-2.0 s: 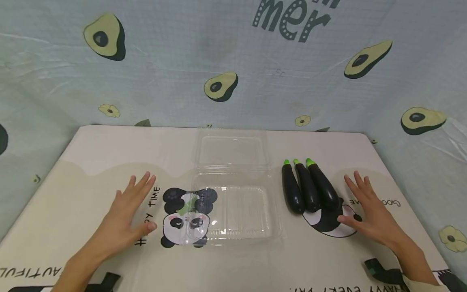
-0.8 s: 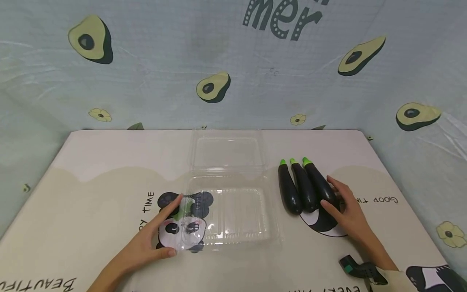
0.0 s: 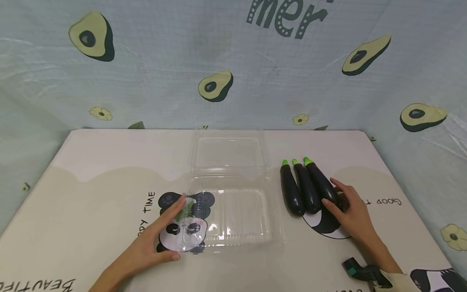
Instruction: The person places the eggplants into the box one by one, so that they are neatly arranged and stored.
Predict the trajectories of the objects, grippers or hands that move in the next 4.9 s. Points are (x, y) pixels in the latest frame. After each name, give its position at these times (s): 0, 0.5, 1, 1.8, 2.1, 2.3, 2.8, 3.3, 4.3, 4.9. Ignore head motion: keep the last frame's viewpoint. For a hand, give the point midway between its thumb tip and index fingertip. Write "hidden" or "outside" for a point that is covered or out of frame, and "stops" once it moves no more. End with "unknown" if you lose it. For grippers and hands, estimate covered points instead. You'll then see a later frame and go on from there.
dark purple eggplant with green stem: (321, 182) (323, 178) (324, 171) (294, 167) (279, 167) (271, 168) (258, 175) (245, 185) (235, 194) (233, 195)
right hand: (325, 192) (329, 189) (332, 185) (307, 180) (295, 179) (288, 178) (272, 180) (260, 188) (245, 196) (245, 197)

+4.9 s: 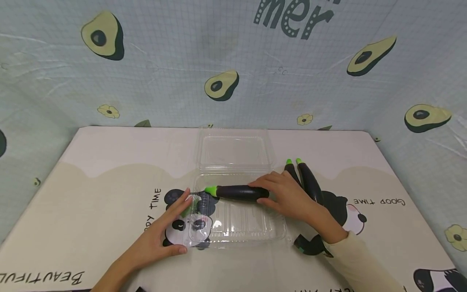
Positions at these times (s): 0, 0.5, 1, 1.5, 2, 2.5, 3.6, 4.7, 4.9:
right hand: (250, 194) (251, 192) (255, 188) (277, 178) (307, 175) (325, 179) (317, 192) (312, 194) (312, 194)

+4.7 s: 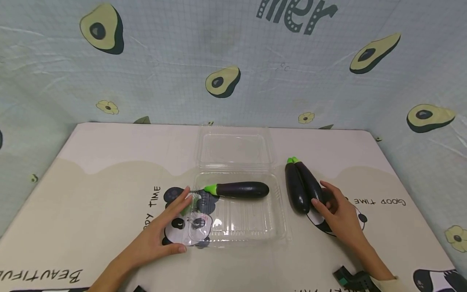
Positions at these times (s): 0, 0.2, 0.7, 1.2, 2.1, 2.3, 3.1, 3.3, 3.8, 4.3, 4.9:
dark purple eggplant with green stem: (310, 183) (310, 183) (311, 183) (313, 181) (322, 172) (324, 168) (319, 162) (312, 162) (293, 165) (279, 169) (264, 176)
right hand: (314, 193) (314, 193) (315, 192) (316, 192) (326, 185) (329, 183) (325, 177) (320, 176) (304, 179) (290, 182) (278, 188)

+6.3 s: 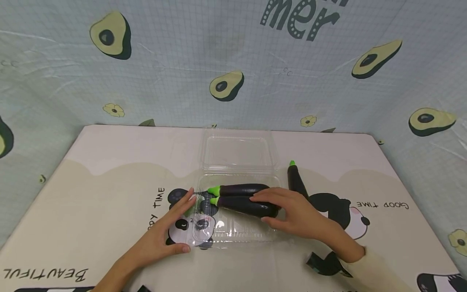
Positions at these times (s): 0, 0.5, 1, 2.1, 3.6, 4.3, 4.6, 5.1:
right hand: (254, 210) (250, 209) (249, 207) (249, 208) (251, 206) (259, 200) (268, 195) (280, 189)

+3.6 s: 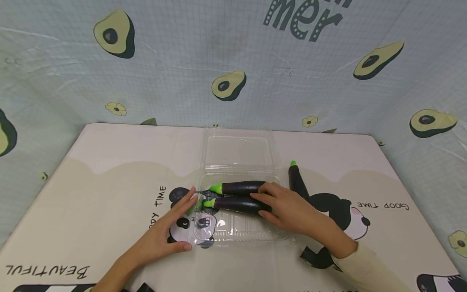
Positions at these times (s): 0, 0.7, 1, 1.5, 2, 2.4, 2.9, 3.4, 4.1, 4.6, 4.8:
right hand: (252, 205) (260, 199) (270, 194) (281, 189) (293, 186) (299, 188) (303, 192) (301, 194) stops

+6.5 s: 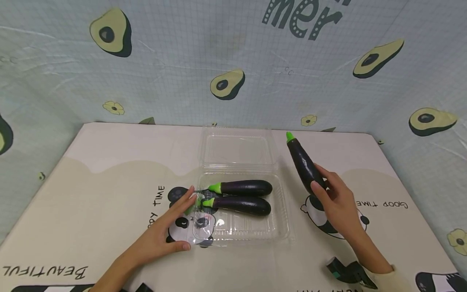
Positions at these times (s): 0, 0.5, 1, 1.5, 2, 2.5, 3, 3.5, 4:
dark purple eggplant with green stem: (305, 165) (290, 171) (274, 180) (260, 190) (249, 200) (241, 208) (239, 217) stops
right hand: (310, 176) (297, 182) (285, 191) (273, 198) (262, 205) (254, 214) (251, 220) stops

